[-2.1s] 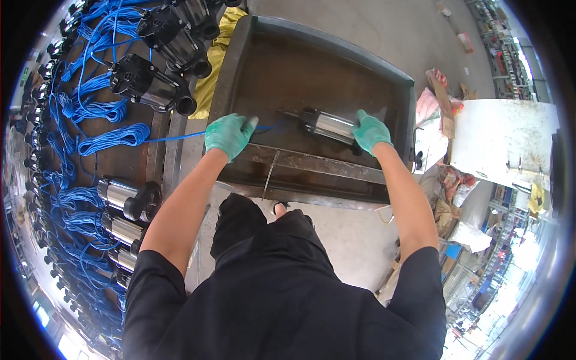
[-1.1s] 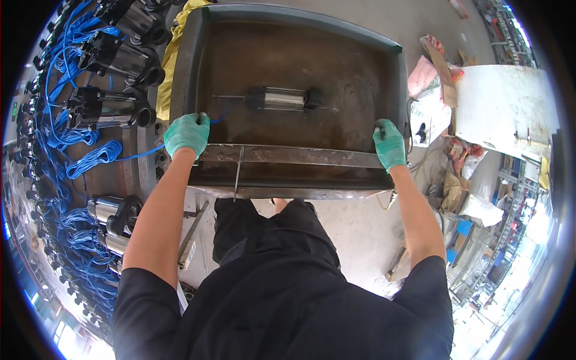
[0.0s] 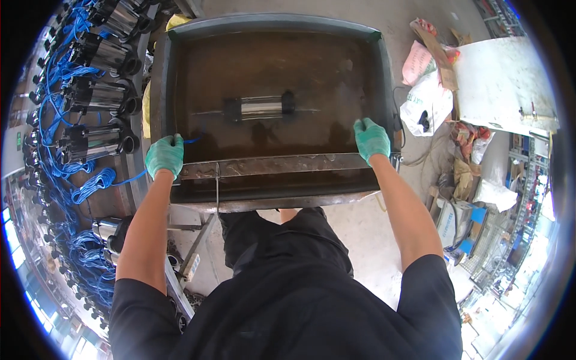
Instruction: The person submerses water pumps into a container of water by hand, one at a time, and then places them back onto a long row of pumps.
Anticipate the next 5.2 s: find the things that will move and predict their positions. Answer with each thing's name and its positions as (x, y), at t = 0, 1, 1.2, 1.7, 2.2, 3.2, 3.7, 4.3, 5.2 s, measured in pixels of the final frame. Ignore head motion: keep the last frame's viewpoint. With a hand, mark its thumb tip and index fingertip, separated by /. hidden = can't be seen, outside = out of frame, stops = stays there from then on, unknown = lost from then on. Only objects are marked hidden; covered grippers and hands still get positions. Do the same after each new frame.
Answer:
steel and black water pump with blue cable: (259, 108) (259, 108) (259, 108) (259, 108) (259, 108) (259, 108) (272, 106) (263, 117) (260, 121)

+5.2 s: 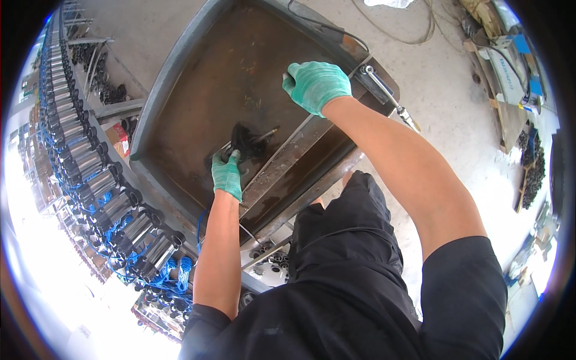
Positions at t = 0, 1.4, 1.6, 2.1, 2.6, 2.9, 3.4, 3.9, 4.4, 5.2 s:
steel and black water pump with blue cable: (239, 148) (204, 247) (234, 231) (260, 209) (264, 209) (267, 199) (268, 202) stops
left hand: (238, 150)/(231, 153) (218, 233)/(214, 249) (254, 223)/(246, 228) (281, 205)/(268, 203) (222, 234)/(227, 229) (228, 219)/(238, 221) (229, 228)/(235, 223) (230, 235)/(228, 227) (236, 237)/(230, 229) (225, 228)/(235, 226)
right hand: (290, 76)/(300, 79) (266, 195)/(260, 180) (293, 189)/(286, 175) (317, 169)/(305, 154) (255, 204)/(253, 187) (256, 194)/(258, 185) (261, 188)/(265, 178) (258, 187)/(262, 177) (259, 193)/(263, 184) (261, 191)/(263, 182)

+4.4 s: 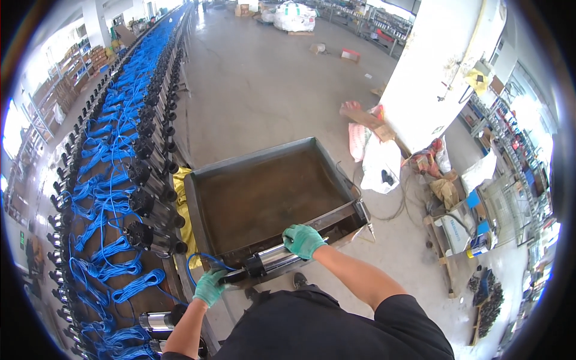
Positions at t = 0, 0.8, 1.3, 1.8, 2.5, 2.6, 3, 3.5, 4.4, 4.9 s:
left hand: (226, 279)/(224, 271) (223, 267)/(229, 272) (207, 273)/(213, 278) (203, 265)/(210, 271) (207, 255)/(210, 257) (210, 255)/(209, 256) (253, 268)/(246, 256) (250, 268)/(246, 257) (247, 268)/(245, 258) (245, 268)/(243, 258)

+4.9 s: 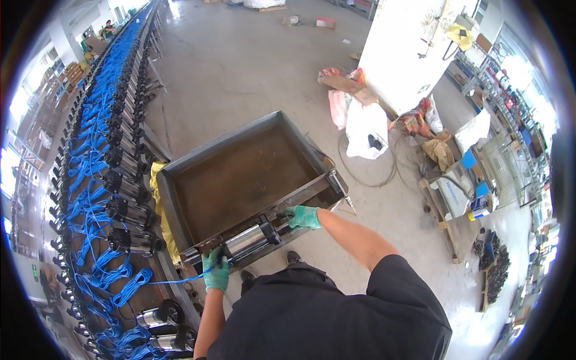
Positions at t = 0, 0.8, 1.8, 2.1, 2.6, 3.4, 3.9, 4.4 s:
steel and black water pump with blue cable: (246, 242) (248, 240) (280, 219) (278, 220) (230, 250) (275, 225) (291, 217) (257, 233)
left hand: (225, 258)/(221, 248) (179, 253)/(191, 260) (216, 232)/(234, 224) (213, 234)/(233, 227) (166, 270)/(178, 270) (192, 237)/(211, 236) (160, 275)/(160, 281) (151, 269)/(153, 269)
right hand: (287, 220)/(281, 219) (319, 207)/(316, 203) (304, 208)/(307, 208) (302, 211)/(305, 207) (260, 233)/(261, 222) (295, 216)/(295, 209) (304, 211)/(297, 203) (297, 222)/(285, 210)

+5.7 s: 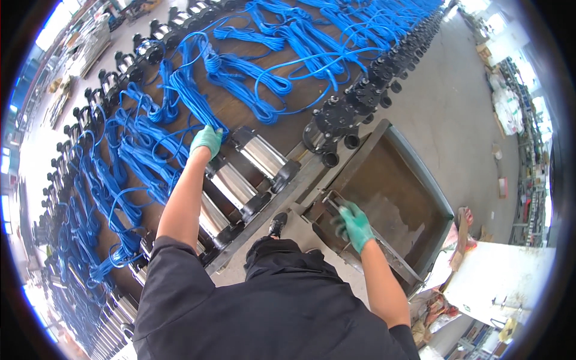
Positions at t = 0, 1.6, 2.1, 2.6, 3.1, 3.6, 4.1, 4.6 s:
steel and black water pump with blue cable: (328, 129) (375, 261) (369, 254) (361, 245) stops
left hand: (221, 129)/(211, 132) (345, 221)/(342, 222) (333, 225)/(324, 221) (338, 240)/(335, 220) stops
right hand: (342, 209)/(340, 204) (392, 276)/(394, 269) (386, 271)/(394, 265) (401, 289)/(401, 289) (387, 276)/(386, 272) (382, 270)/(381, 266) (384, 264)/(381, 262) (386, 267)/(380, 265)

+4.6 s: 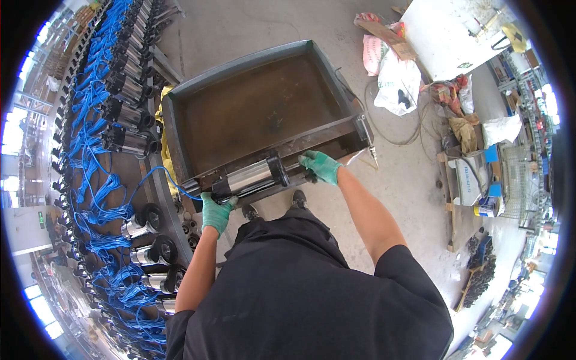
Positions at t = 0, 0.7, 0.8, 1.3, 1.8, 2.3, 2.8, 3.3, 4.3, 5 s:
right hand: (300, 158)/(299, 161) (299, 164)/(297, 160) (300, 167)/(295, 161) (299, 153)/(301, 164) (306, 162)/(303, 158) (306, 167)/(305, 163) (309, 168)/(305, 152) (304, 156)/(306, 169) (309, 173)/(310, 164) (353, 151)/(361, 140)

